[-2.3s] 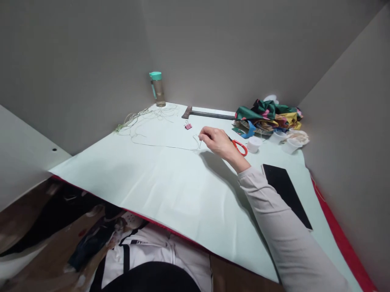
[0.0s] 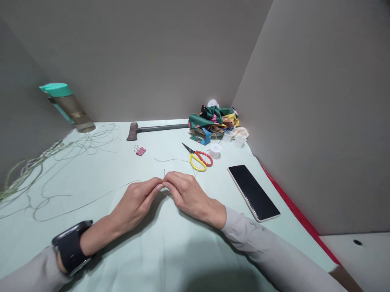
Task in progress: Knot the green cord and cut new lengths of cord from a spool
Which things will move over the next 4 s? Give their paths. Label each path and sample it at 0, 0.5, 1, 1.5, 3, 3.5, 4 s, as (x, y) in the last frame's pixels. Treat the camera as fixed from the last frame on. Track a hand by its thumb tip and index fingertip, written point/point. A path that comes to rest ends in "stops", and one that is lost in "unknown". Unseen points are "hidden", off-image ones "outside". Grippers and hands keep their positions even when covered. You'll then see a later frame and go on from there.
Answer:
thin green cord: (94, 200) (98, 198) (90, 202) (84, 205) (92, 203) (93, 204) (89, 207)
left hand: (162, 183)/(162, 194) (157, 185)/(157, 194) (163, 184)/(156, 192) (156, 180)/(157, 185) (172, 189)/(163, 197) stops
right hand: (162, 184)/(164, 190) (165, 185)/(166, 191) (164, 184)/(167, 186) (166, 182)/(169, 182) unknown

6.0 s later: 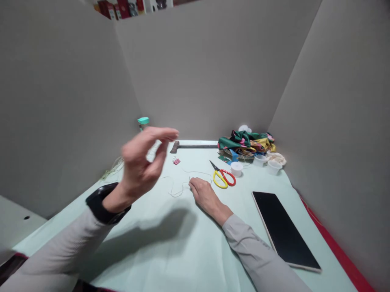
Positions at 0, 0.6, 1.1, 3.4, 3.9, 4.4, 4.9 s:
thin green cord: (174, 193) (151, 178) (154, 176) (156, 184) (152, 182) stops
left hand: (175, 146)/(174, 135) (189, 181)/(195, 182) (185, 193)/(187, 196) unknown
right hand: (184, 188)/(186, 183) (187, 186)/(188, 186) (189, 196)/(183, 203) (197, 191)/(195, 196) (198, 191)/(196, 196) (194, 193)/(195, 198) (191, 196)/(194, 197)

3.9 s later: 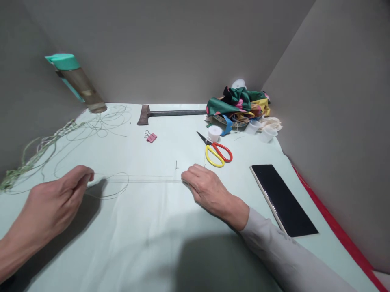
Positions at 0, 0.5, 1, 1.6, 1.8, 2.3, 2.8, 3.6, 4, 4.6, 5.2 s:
thin green cord: (113, 183) (113, 181) (113, 180) (89, 192) (97, 187) (114, 190) (108, 194) (110, 190) (102, 193) (100, 191) (100, 189)
red and yellow scissors: (215, 151) (215, 151) (215, 151) (215, 151) (215, 151) (215, 151) (215, 151) (211, 149) (211, 170) (227, 183) (227, 183)
right hand: (189, 179)/(188, 186) (185, 182)/(187, 188) (181, 186)/(184, 187) (179, 186)/(182, 185) (179, 186)/(182, 185) (180, 182)/(180, 182) (183, 178)/(182, 180) (215, 158)/(213, 152) (219, 178)/(215, 174) (190, 190)/(184, 182) (176, 183)/(177, 189)

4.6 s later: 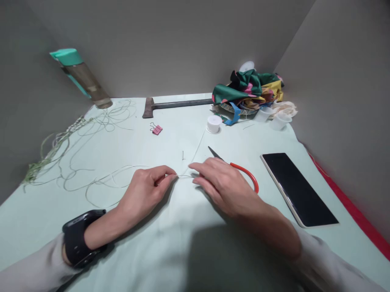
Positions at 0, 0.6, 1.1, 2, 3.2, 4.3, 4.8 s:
thin green cord: (110, 180) (109, 178) (109, 178) (102, 182) (121, 172) (131, 165) (131, 164)
red and yellow scissors: (235, 169) (235, 169) (235, 169) (235, 169) (222, 169) (228, 169) (224, 174)
left hand: (174, 174)/(176, 182) (172, 174)/(175, 181) (171, 171)/(172, 179) (165, 175)/(175, 169) (184, 165)/(186, 173) (176, 160)/(180, 163) (184, 158)/(182, 166)
right hand: (197, 178)/(190, 172) (183, 172)/(184, 179) (189, 169)/(189, 175) (189, 169)/(190, 173) (217, 163)/(215, 162) (226, 171)/(228, 167) (219, 187)/(215, 167)

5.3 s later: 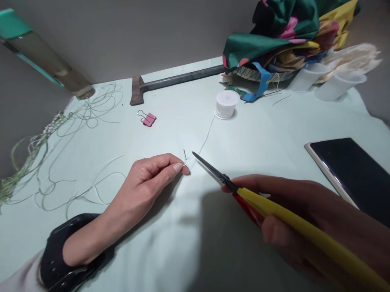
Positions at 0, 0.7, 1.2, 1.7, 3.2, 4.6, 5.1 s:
thin green cord: (94, 188) (90, 188) (89, 192) (86, 192) (65, 206) (93, 181) (97, 180)
red and yellow scissors: (247, 197) (243, 213) (237, 206) (235, 205) (255, 168) (261, 169) (261, 169)
small translucent plastic cup: (340, 85) (340, 85) (340, 85) (340, 85) (340, 85) hidden (356, 51)
left hand: (184, 165)/(187, 177) (184, 167)/(188, 179) (190, 172)/(195, 185) (187, 172)/(193, 184) (189, 174)/(188, 185) (190, 171)/(189, 184) (191, 170)/(190, 184)
right hand: (244, 236)/(226, 193) (235, 246)/(220, 213) (221, 222)/(229, 225) (226, 209)/(229, 217) (256, 170)/(254, 162) (298, 94)/(304, 75) (332, 79)/(341, 62)

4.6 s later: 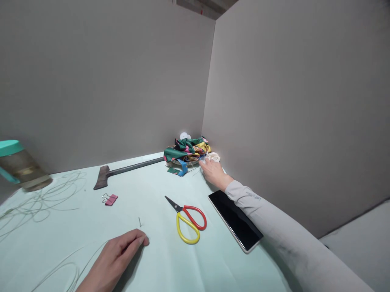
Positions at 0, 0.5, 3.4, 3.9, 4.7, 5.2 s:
thin green cord: (64, 266) (67, 264) (62, 264) outside hidden outside
small translucent plastic cup: hidden (212, 158) (198, 132) (190, 145) stops
left hand: (145, 234)/(145, 250) (146, 233)/(146, 250) (143, 233)/(146, 252) (139, 236)/(143, 250) outside outside
right hand: (200, 174)/(201, 166) (210, 167)/(211, 160) (195, 130)/(197, 124) (174, 164)/(170, 164) outside outside

